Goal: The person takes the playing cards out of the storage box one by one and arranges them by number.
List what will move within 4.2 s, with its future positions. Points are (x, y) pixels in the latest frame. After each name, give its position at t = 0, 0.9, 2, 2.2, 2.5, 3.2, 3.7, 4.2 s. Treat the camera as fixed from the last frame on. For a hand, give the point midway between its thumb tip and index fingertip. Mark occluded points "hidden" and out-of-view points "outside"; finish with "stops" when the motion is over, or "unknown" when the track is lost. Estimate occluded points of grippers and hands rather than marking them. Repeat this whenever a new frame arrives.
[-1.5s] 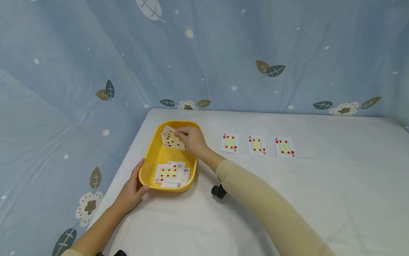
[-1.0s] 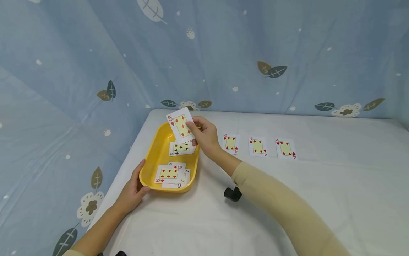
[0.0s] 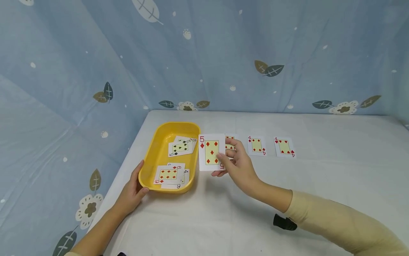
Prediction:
five of diamonds card: (212, 152) (223, 169) (224, 173) stops
right hand: (218, 149) (229, 167) (230, 170) (228, 166) (222, 160) (178, 141) (174, 147) (180, 153)

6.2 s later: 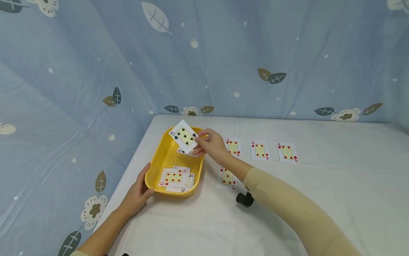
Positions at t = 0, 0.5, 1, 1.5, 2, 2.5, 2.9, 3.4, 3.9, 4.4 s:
five of spades card: (185, 137) (193, 146) (206, 150) (222, 163) (244, 169) (260, 177) (263, 179) (264, 180) (263, 173) (263, 173)
right hand: (194, 138) (203, 147) (217, 153) (234, 167) (256, 176) (269, 188) (273, 187) (270, 192) (257, 181) (223, 179)

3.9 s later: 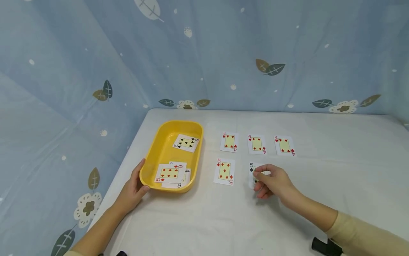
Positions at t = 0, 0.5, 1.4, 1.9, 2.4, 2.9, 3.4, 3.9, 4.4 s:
five of clubs card: (186, 143) (186, 143) (186, 143) (185, 142) (184, 146) (178, 145) (173, 132) (179, 123) (193, 122)
right hand: (254, 176) (219, 175) (188, 137) (187, 142) (185, 151) (180, 141) (178, 132) (185, 125) (201, 129)

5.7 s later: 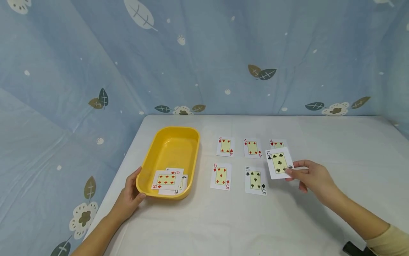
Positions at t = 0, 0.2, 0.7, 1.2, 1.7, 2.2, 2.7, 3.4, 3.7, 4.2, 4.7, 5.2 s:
five of clubs card: (280, 163) (285, 172) (291, 181) stops
six of diamonds card: (166, 180) (166, 180) (166, 180) (166, 180) (166, 180) (166, 180) (166, 180) (166, 180) (165, 180) (165, 181) (164, 174) (164, 162)
right hand: (289, 170) (295, 179) (301, 188) (293, 183) (272, 178) (251, 172) (220, 170) (169, 167) (164, 179) (169, 182) (166, 169) (165, 156)

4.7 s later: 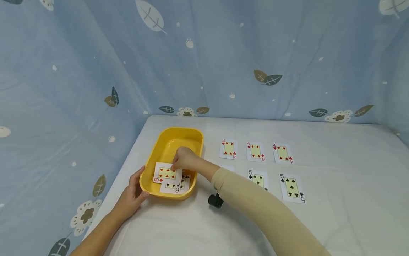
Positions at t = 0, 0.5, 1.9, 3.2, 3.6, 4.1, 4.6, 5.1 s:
six of diamonds card: (167, 174) (168, 162) (196, 155) (223, 220) stops
right hand: (169, 169) (169, 157) (204, 165) (234, 238) (230, 245) (232, 255) (216, 213) (185, 169)

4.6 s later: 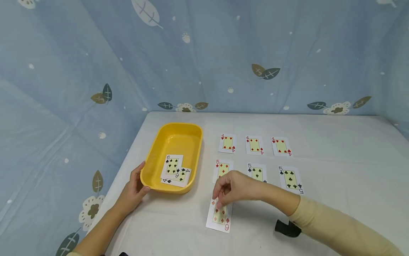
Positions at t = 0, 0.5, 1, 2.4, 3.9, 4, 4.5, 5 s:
six of spades card: (172, 166) (172, 166) (172, 166) (168, 152) (251, 192) (260, 196) (264, 220) (264, 222)
right hand: (215, 207) (183, 165) (175, 155) (169, 141) (260, 179) (268, 185) (270, 208) (266, 212)

